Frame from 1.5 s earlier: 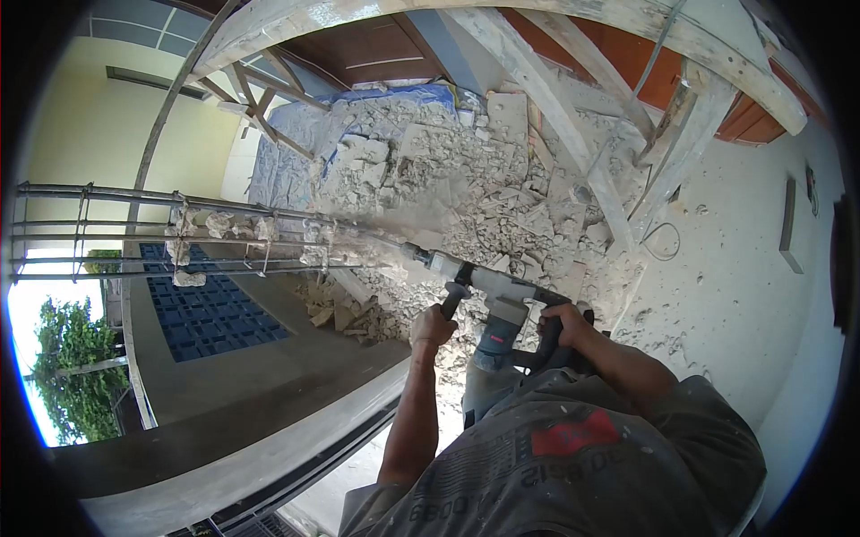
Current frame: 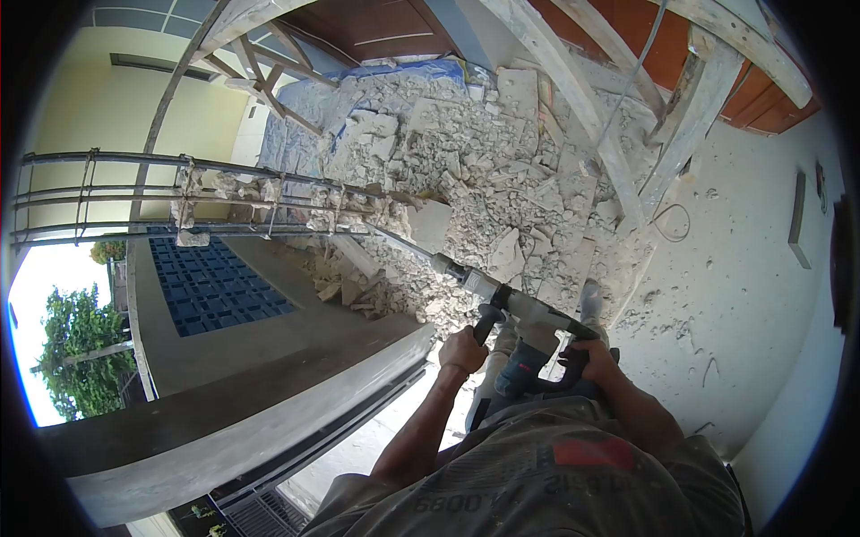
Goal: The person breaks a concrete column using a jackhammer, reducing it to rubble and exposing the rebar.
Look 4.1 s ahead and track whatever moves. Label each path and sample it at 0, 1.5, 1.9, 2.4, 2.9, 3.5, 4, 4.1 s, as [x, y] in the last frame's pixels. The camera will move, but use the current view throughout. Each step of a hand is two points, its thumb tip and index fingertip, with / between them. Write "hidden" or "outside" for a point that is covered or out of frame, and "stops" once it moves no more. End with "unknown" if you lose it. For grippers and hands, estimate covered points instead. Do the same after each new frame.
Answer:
grey and blue electric jackhammer: [527, 320] [505, 311] [497, 313] [492, 312] [471, 298] [514, 311] [542, 285] [542, 284]
left hand: [483, 348]/[472, 339] [460, 339]/[452, 329] [451, 339]/[444, 329] [444, 338]/[437, 328] [425, 321]/[416, 314] [467, 340]/[462, 333] [493, 322]/[490, 315] [493, 322]/[490, 315]
right hand: [573, 344]/[569, 337] [551, 340]/[551, 339] [542, 341]/[543, 340] [537, 343]/[537, 342] [512, 319]/[512, 321] [566, 336]/[563, 335] [597, 311]/[593, 309] [597, 308]/[594, 306]

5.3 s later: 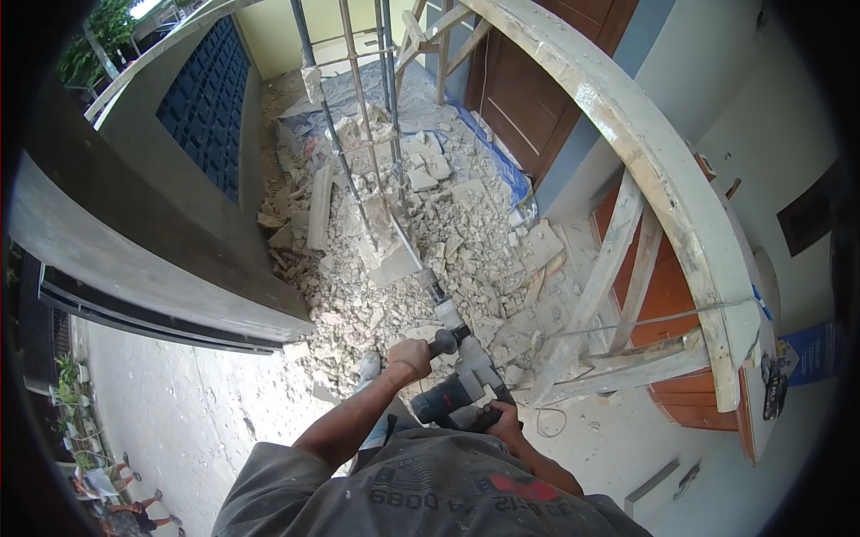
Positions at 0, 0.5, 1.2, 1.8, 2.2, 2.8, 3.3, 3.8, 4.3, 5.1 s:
grey and blue electric jackhammer: [472, 365] [463, 355] [470, 350] [474, 350] [504, 413] [451, 386] [426, 394] [426, 370] [423, 364] [421, 361]
left hand: [423, 360]/[422, 356] [419, 352]/[417, 348] [433, 344]/[431, 341] [435, 351]/[429, 346] [470, 415]/[465, 410] [416, 373]/[413, 371] [391, 381]/[389, 378] [394, 359]/[394, 357] [394, 354]/[395, 352] [396, 346]/[397, 346]
right hand: [494, 401]/[493, 404] [487, 392]/[487, 396] [496, 381]/[492, 383] [498, 387]/[494, 389] [529, 444]/[528, 444] [466, 426]/[465, 425] [441, 428]/[438, 421] [442, 404]/[440, 405] [444, 401]/[441, 403] [439, 396]/[437, 397]

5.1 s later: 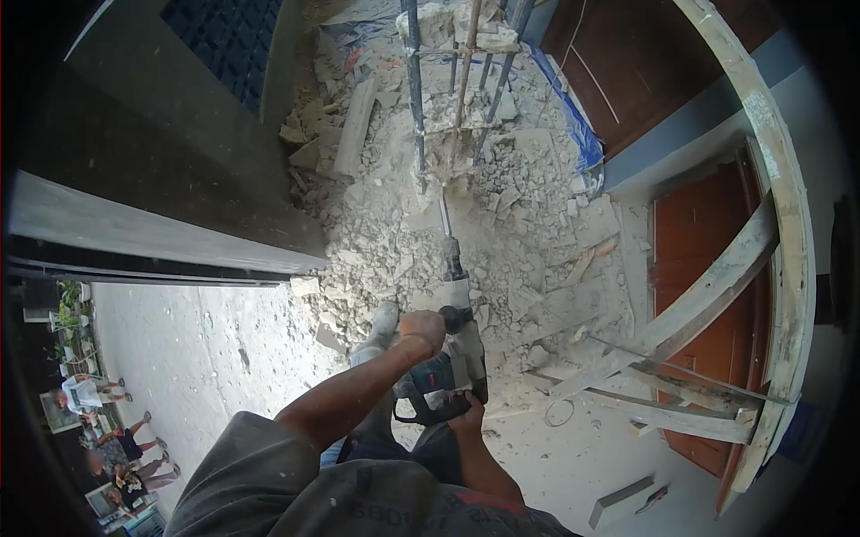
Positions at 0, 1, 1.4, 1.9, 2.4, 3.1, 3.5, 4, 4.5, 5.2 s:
grey and blue electric jackhammer: [460, 352] [468, 397] [481, 376] [479, 369] [470, 369] [461, 372] [453, 397] [440, 364] [442, 358] [474, 350]
left hand: [435, 334]/[435, 333] [433, 377]/[432, 369] [447, 363]/[441, 350] [443, 358]/[437, 343] [436, 357]/[431, 341] [428, 360]/[424, 345] [425, 380]/[423, 366] [422, 349]/[419, 336] [425, 341]/[421, 330] [449, 330]/[447, 319]
right hand: [468, 392]/[466, 392] [470, 437]/[471, 427] [487, 415]/[486, 415] [485, 411]/[484, 413] [475, 412]/[472, 414] [461, 416]/[458, 416] [447, 439]/[445, 437] [431, 403]/[428, 404] [431, 396]/[428, 398] [466, 394]/[465, 393]

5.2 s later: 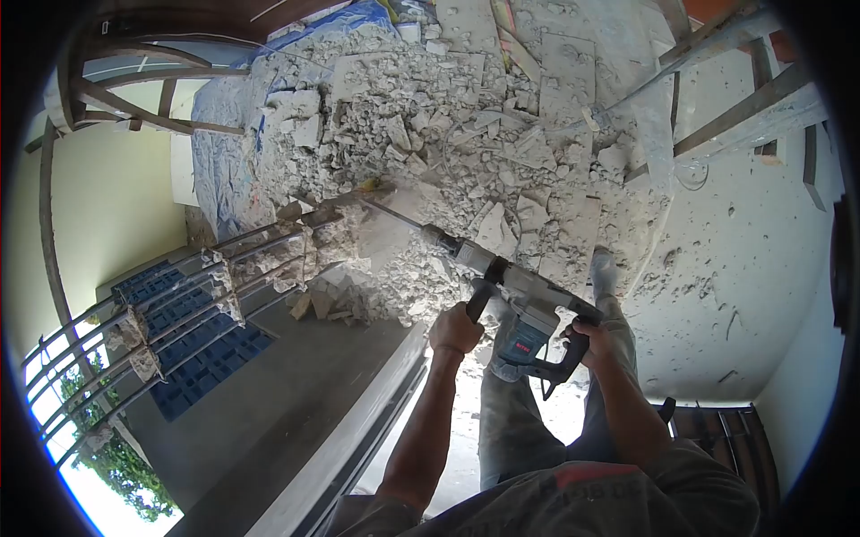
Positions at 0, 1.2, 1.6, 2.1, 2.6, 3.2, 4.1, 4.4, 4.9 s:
grey and blue electric jackhammer: [527, 293] [519, 332] [516, 331] [514, 329] [512, 326] [511, 320] [499, 312] [497, 305] [484, 270]
left hand: [476, 325]/[466, 316] [477, 364]/[465, 356] [469, 361]/[462, 354] [472, 361]/[460, 353] [467, 358]/[458, 351] [466, 353]/[455, 346] [455, 346]/[443, 337] [453, 339]/[441, 330] [445, 308]/[433, 303]
right hand: [574, 326]/[574, 323] [564, 359]/[565, 361] [560, 357]/[561, 358] [557, 355]/[558, 356] [556, 353]/[558, 354] [552, 346]/[553, 348] [543, 339]/[545, 340] [540, 330]/[543, 330] [534, 286]/[532, 283]

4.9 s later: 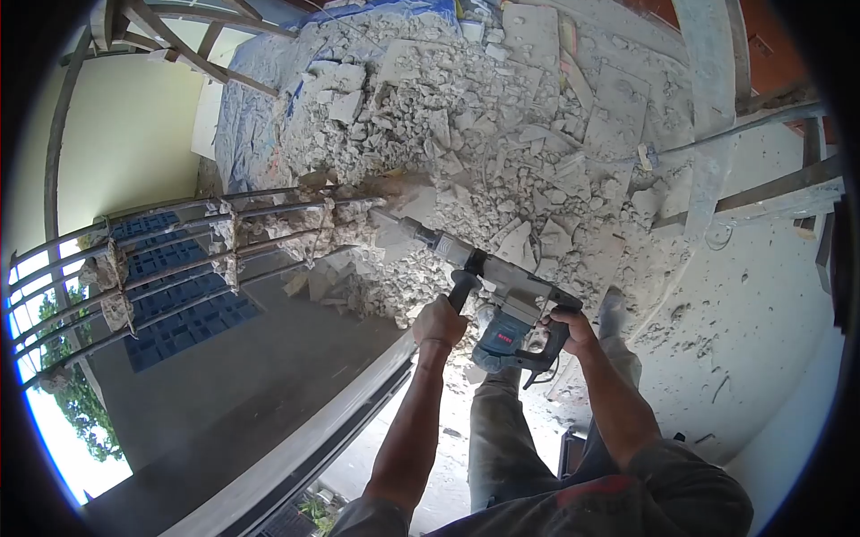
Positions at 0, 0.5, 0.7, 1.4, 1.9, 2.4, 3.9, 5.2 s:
grey and blue electric jackhammer: [508, 287] [540, 305] [529, 329] [528, 331] [603, 383] [582, 383] [541, 345] [560, 420]
left hand: [461, 319]/[448, 311] [484, 338]/[475, 330] [477, 350]/[468, 345] [482, 357]/[469, 347] [555, 415]/[546, 405] [511, 421]/[499, 403] [472, 383]/[460, 369] [468, 464]/[465, 450]
right hand: [555, 314]/[553, 311] [586, 337]/[583, 328] [572, 363]/[570, 354] [567, 366]/[567, 358] [641, 415]/[634, 400] [633, 419]/[630, 397] [594, 384]/[592, 387] [626, 446]/[621, 446]

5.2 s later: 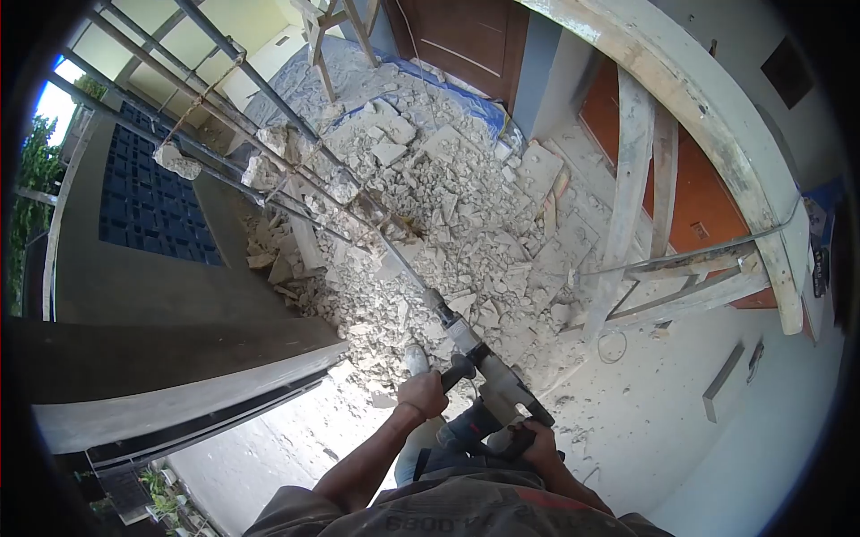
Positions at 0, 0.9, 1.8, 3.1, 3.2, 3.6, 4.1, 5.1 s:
grey and blue electric jackhammer: [494, 383] [496, 364] [492, 358] [488, 370] [483, 369] [450, 339] [477, 376] [482, 368]
left hand: [441, 393]/[436, 387] [440, 376]/[437, 369] [442, 363]/[440, 359] [443, 379]/[440, 374] [438, 376]/[437, 371] [407, 347]/[403, 342] [438, 384]/[437, 382] [438, 369]/[437, 367]
right hand: [528, 421]/[524, 422] [535, 399]/[536, 399] [527, 385]/[525, 386] [518, 400]/[518, 401] [512, 398]/[511, 398] [481, 371]/[480, 372] [512, 409]/[508, 408] [509, 394]/[509, 397]

